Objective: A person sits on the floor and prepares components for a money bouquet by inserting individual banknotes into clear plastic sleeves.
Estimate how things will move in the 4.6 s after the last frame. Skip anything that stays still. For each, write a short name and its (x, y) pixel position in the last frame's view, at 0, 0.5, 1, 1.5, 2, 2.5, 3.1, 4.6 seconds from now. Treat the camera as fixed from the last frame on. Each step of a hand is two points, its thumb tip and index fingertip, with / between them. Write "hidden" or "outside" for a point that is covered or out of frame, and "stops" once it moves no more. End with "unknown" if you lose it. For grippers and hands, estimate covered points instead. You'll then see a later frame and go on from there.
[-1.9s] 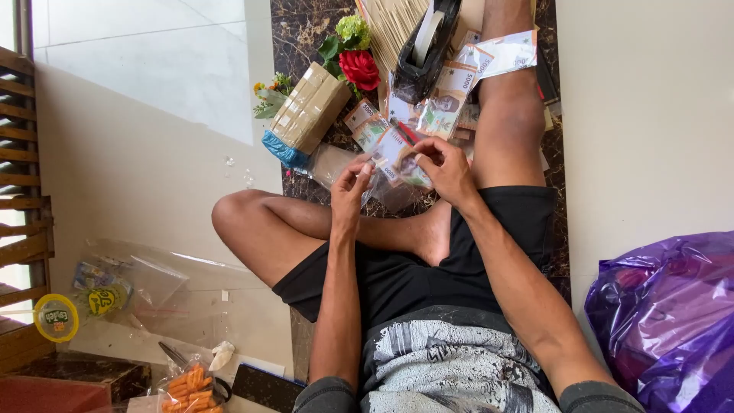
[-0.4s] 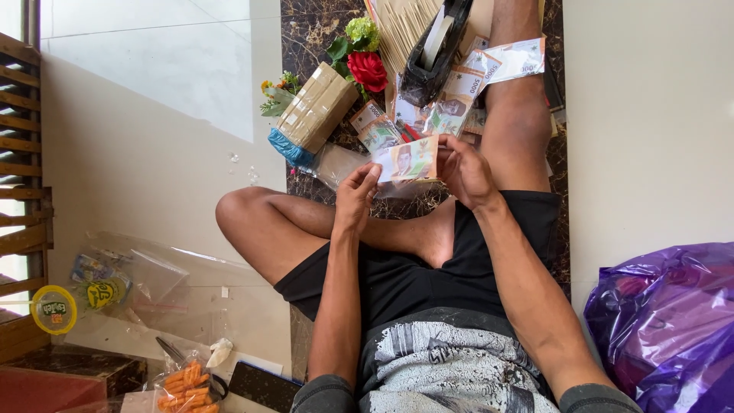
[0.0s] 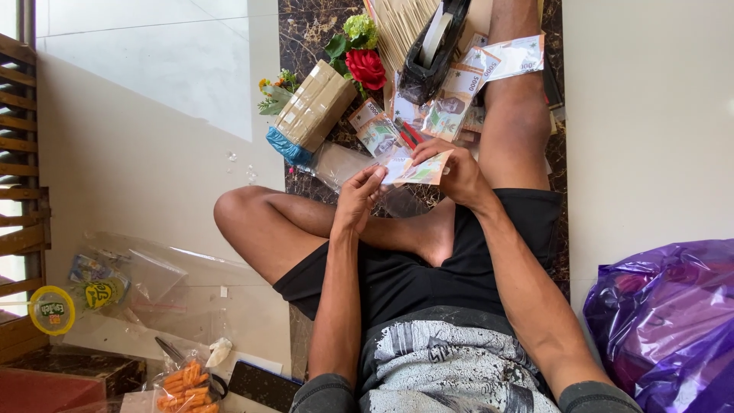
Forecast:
5000 rupiah banknote: (415, 168) (437, 140) (420, 151) (419, 156) (425, 161) (424, 162) (433, 159) (403, 171)
clear plastic sleeve: (398, 195) (398, 203) (400, 202) (393, 202) (394, 201) (394, 200) (393, 197) (378, 148)
left hand: (380, 171)/(382, 166) (390, 170)/(389, 169) (397, 175)/(396, 172) (396, 173)/(394, 171) (403, 175)/(401, 173) (404, 179)/(402, 176) (395, 173)/(396, 171) (378, 163)/(380, 158)
right hand: (415, 176)/(412, 164) (441, 136)/(454, 135) (425, 151)/(437, 145) (419, 159)/(428, 152) (414, 172)/(420, 169) (413, 174)/(422, 171) (413, 179)/(421, 160) (402, 181)/(403, 181)

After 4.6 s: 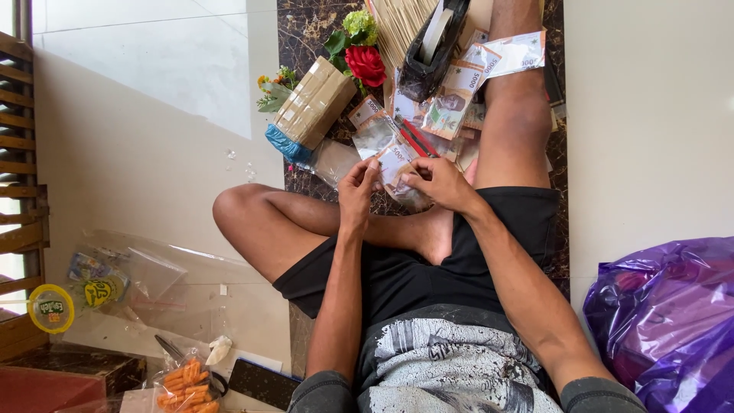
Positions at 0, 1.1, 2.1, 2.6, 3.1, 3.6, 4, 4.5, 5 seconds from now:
5000 rupiah banknote: (401, 170) (396, 163) (387, 155) (381, 151) (379, 150) (378, 157) (374, 156) stops
clear plastic sleeve: (376, 147) (371, 146) (364, 144) (363, 144) (361, 144) (367, 153) stops
left hand: (376, 162)/(378, 157) (383, 160)/(383, 154) (390, 163)/(388, 171) (396, 168)/(393, 177) (396, 171)/(394, 180) (377, 161)/(380, 168) (377, 161)/(381, 168) (378, 162)/(381, 175) (382, 162)/(382, 175)
right hand: (401, 180)/(401, 180) (402, 169)/(405, 172) (398, 170)/(404, 169) (399, 171)/(403, 168) (401, 171)/(403, 156) (402, 170)/(406, 169) stops

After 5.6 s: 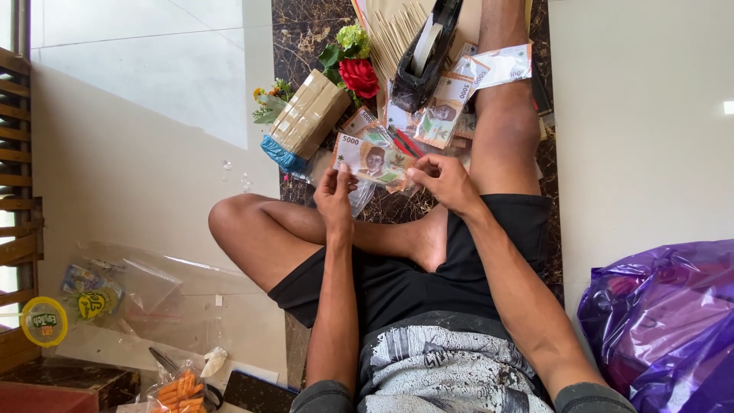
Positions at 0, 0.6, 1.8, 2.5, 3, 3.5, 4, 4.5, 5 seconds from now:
5000 rupiah banknote: (373, 161) (517, 67) (439, 113) stops
clear plastic sleeve: (373, 161) (517, 67) (439, 113) stops
clear plastic sleeve: hidden (343, 178) (343, 178) (343, 178) (343, 178) (339, 176) (349, 175) (361, 176) (381, 163)
left hand: (344, 166)/(347, 168) (342, 165)/(344, 160) (372, 213)/(372, 204) (355, 232)/(352, 236) (339, 206)/(338, 201) (333, 176)/(333, 175) (315, 169)/(312, 162) (372, 176)/(375, 173) (375, 176)/(375, 171)
right hand: (407, 172)/(409, 172) (530, 95)/(531, 105) (407, 190)/(403, 173) (445, 214)/(453, 210) (403, 215)/(410, 203) (357, 195)/(353, 182) (376, 167)/(375, 161) (378, 178)/(381, 167) (383, 176)/(383, 173)

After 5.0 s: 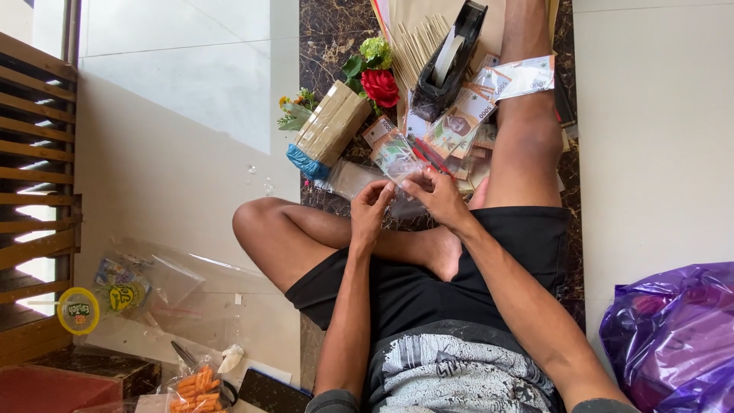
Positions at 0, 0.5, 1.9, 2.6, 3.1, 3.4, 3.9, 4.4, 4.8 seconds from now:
5000 rupiah banknote: (392, 153) (392, 153) (394, 159) (423, 213) (420, 209) (426, 209) (426, 216) (428, 211) (422, 208)
clear plastic sleeve: (399, 172) (423, 156) (391, 193) (414, 201) (411, 199) (414, 200) (413, 201) (407, 198) (403, 195)
left hand: (393, 184)/(393, 179) (346, 176)/(330, 171) (377, 179)/(380, 175) (406, 200)/(410, 197) (399, 196)/(403, 191) (410, 201)/(414, 197) (407, 197)/(410, 194) (394, 193)/(397, 187) (393, 192)/(394, 187)
right hand: (401, 184)/(401, 182) (424, 163)/(417, 163) (396, 177)/(401, 170) (415, 210)/(422, 213) (418, 204)/(426, 205) (419, 204)/(422, 201) (415, 212)/(417, 207) (419, 205)/(426, 206) (421, 200)/(424, 199)

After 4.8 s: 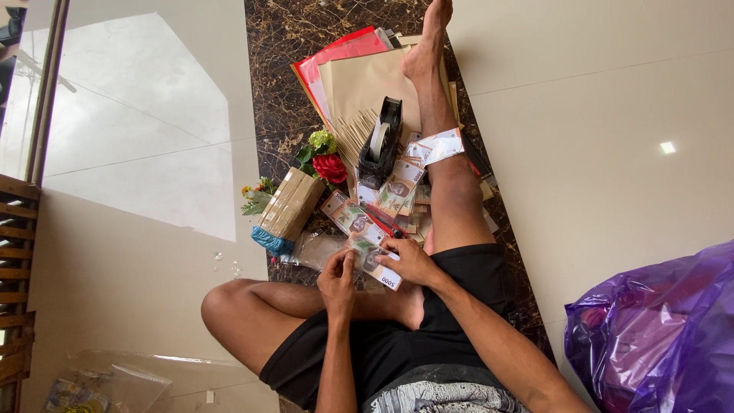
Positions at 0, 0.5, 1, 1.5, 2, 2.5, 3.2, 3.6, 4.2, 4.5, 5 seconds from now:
5000 rupiah banknote: (374, 262) (369, 247) (374, 243) (366, 251) (366, 250) (384, 222) (385, 227) (378, 243) (389, 266) (385, 234) (382, 239)
clear plastic sleeve: (358, 255) (351, 254) (355, 252) (347, 254) (340, 251) (339, 255) (326, 254) (328, 250) (347, 258) (359, 268) (348, 261)
left hand: (350, 254)/(351, 249) (345, 253)/(345, 248) (349, 253)/(348, 247) (354, 252)/(354, 246) (349, 250)/(350, 244) (337, 250)/(340, 247) (344, 252)/(346, 248) (336, 251)/(346, 247) (358, 254)/(360, 251) (355, 255)/(357, 245) (344, 255)/(328, 234)
right hand: (378, 258)/(381, 256) (374, 250)/(377, 246) (383, 241)/(386, 242) (375, 254)/(383, 255) (378, 249)/(384, 250) (388, 224)/(395, 236) (393, 229)/(408, 243) (387, 242)/(394, 244) (380, 271)/(371, 251) (378, 237)/(382, 235) (379, 242)/(383, 242)

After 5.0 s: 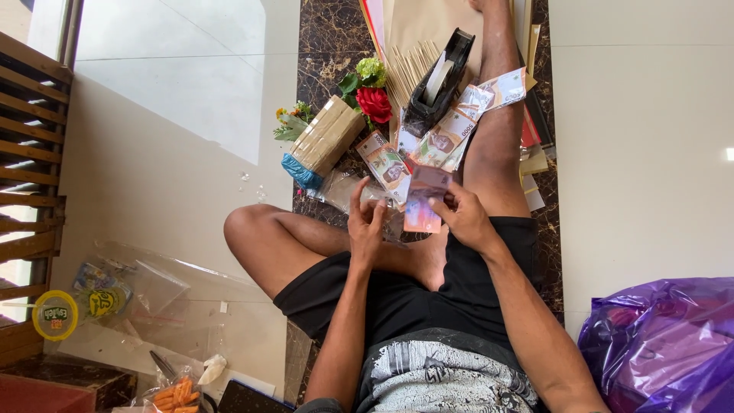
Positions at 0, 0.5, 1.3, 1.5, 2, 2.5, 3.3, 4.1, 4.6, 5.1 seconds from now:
5000 rupiah banknote: (428, 195) (408, 204) (414, 200) (410, 193) (418, 191) (417, 193) (453, 174) (450, 175) (445, 179) (433, 191)
clear plastic sleeve: (384, 210) (392, 219) (386, 226) (384, 221) (395, 226) (398, 225) (401, 214) (405, 216) (411, 221) (410, 223)
left hand: (381, 203)/(368, 178) (415, 215)/(403, 212) (383, 200)/(382, 196) (375, 198)/(377, 195) (394, 202)/(393, 208) (401, 204)/(399, 214) (397, 209)/(376, 178) (403, 208)/(398, 199) stops
right hand: (424, 197)/(427, 198) (423, 210)/(409, 202) (420, 206)/(425, 196) (417, 201)/(423, 190) (429, 197)/(439, 200) (411, 198)/(417, 192) (444, 179)/(454, 188) (439, 183)/(458, 180) (433, 186)/(440, 188) (420, 194)/(431, 195)

